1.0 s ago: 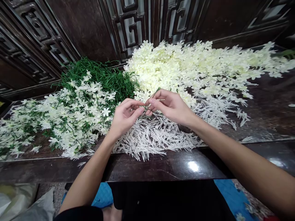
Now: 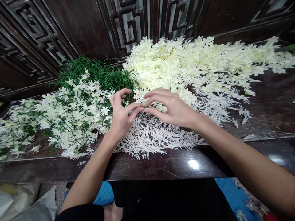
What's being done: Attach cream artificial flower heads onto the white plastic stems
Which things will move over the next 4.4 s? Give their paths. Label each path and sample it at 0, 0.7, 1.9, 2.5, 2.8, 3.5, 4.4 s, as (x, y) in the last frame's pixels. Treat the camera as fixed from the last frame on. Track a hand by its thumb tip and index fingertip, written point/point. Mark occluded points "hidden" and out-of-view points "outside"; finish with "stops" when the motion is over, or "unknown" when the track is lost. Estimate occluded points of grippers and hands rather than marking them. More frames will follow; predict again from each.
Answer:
green branched plastic stem: (144, 107) (145, 108) (135, 115) (142, 107) (143, 105) (144, 107) (135, 109)
thin green plastic stem: hidden hidden (164, 98) (154, 97) (170, 90) stops
left hand: (141, 106)/(142, 106) (141, 109)/(148, 108) (153, 121)/(132, 123) (138, 101)/(140, 101) (142, 105)/(144, 108) (143, 107)/(145, 108) (128, 110)/(136, 105)
right hand: (145, 111)/(144, 110) (146, 108)/(144, 114) (155, 90)/(175, 106) (150, 93)/(161, 104) (146, 103)/(152, 111) (145, 107)/(146, 111) unknown

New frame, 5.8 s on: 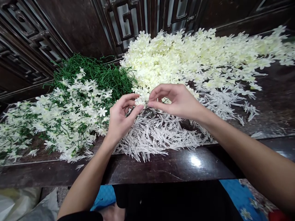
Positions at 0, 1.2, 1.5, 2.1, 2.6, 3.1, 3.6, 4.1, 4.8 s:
cream flower head: (142, 102) (141, 104) (143, 105) (142, 106) (142, 106) stops
left hand: (142, 107)/(142, 98) (139, 104)/(140, 102) (143, 107)/(143, 104) (143, 107)/(142, 104) (143, 108)/(143, 104) (142, 108)/(143, 104) (143, 108)/(143, 104) (144, 109)/(143, 105) (144, 110)/(145, 105)
right hand: (149, 105)/(148, 102) (145, 107)/(146, 102) (145, 106)/(146, 105) (145, 106)/(144, 104) (145, 107)/(145, 104) (146, 107)/(146, 106) (147, 106)/(147, 106) (149, 107)/(145, 111) (148, 109)/(146, 113)

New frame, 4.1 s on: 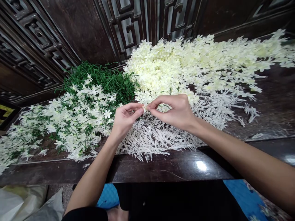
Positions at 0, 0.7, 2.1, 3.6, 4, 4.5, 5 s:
cream flower head: (145, 108) (146, 110) (146, 106) (145, 107) (145, 106) (149, 104) (151, 104)
left hand: (146, 111)/(145, 107) (146, 112)/(147, 108) (146, 109)/(145, 105) (146, 110)/(145, 105) (145, 109)/(144, 106) (143, 108)/(147, 105) (136, 104)/(140, 96)
right hand: (151, 109)/(147, 113) (150, 111)/(148, 114) (150, 108)/(151, 107) (148, 109)/(155, 107) (144, 109)/(146, 102) (146, 109)/(147, 109) (147, 108)/(150, 107)

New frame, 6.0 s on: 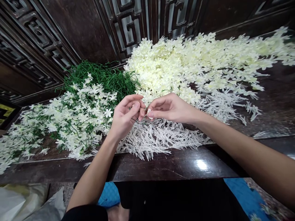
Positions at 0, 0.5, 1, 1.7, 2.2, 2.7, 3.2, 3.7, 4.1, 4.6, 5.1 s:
green branched plastic stem: (143, 115) (146, 107) (147, 108) (148, 110) (148, 110) (148, 111) (148, 111) (150, 109) (149, 112) (137, 110) (138, 110)
cream flower head: (149, 112) (151, 105) (153, 104) (150, 107) (150, 108) (150, 110) (150, 109) (152, 106) (151, 110) hidden hidden
left hand: (142, 104)/(143, 99) (148, 110)/(149, 106) (145, 106)/(146, 107) (149, 109)/(150, 110) (147, 109)/(151, 113) (148, 110)/(150, 114) (148, 112)/(151, 115) (147, 109)/(150, 110) (147, 111)/(150, 113) (136, 100)/(138, 99) (134, 101)/(139, 98)
right hand: (148, 118)/(147, 117) (149, 110)/(150, 109) (149, 107)/(152, 107) (148, 110)/(147, 111) (150, 110)/(149, 112) (150, 111)/(151, 115) (150, 113)/(151, 116) (151, 110)/(152, 111) (150, 114)/(153, 116) (156, 92)/(159, 96) (150, 114)/(147, 114)

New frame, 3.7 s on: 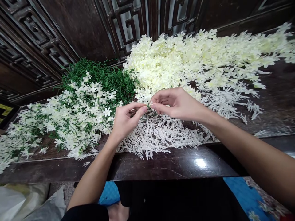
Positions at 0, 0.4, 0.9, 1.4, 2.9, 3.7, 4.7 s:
green branched plastic stem: (149, 107) (148, 111) (136, 109) (138, 109) hidden hidden hidden
cream flower head: hidden hidden hidden hidden (138, 103) (143, 106) (147, 108)
left hand: (146, 108)/(149, 109) (146, 109)/(149, 112) (135, 99)/(137, 98) (133, 100)/(138, 96) (138, 101)/(139, 103) (144, 105)/(145, 104) (149, 111)/(149, 106)
right hand: (151, 109)/(152, 110) (149, 113)/(152, 115) (156, 91)/(158, 94) (150, 112)/(146, 113) (149, 127)/(148, 128) (150, 114)/(147, 111) (153, 109)/(149, 111)

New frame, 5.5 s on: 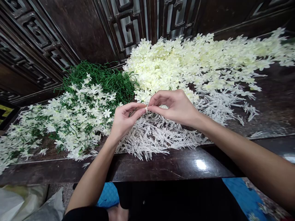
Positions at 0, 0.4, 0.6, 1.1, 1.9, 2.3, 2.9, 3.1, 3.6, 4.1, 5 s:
cream flower head: (147, 109) (146, 110) (146, 107) (147, 106) (146, 111) (148, 109) (152, 104) (152, 102) (151, 103) (149, 106) (149, 109)
white plastic stem piece: (148, 107) (148, 108) (148, 106) (151, 105) (150, 110) (152, 107) (156, 101) (156, 100) (155, 101) (152, 104) (152, 107)
left hand: (147, 111)/(148, 107) (146, 111)/(147, 108) (146, 110)/(145, 105) (144, 108)/(144, 103) (138, 105)/(141, 100) (142, 106)/(141, 104) (149, 113)/(146, 108) (149, 112)/(145, 107) (147, 112)/(145, 111) (147, 112)/(147, 108) (144, 109)/(146, 110)
right hand: (149, 109)/(149, 108) (148, 110)/(149, 109) (148, 111)/(148, 106) (147, 111)/(150, 111) (146, 116)/(149, 115) (146, 115)/(148, 114) (151, 109)/(152, 106) (151, 109)/(154, 105) (150, 108)/(149, 102) (149, 110)/(146, 103) (150, 110)/(146, 109)

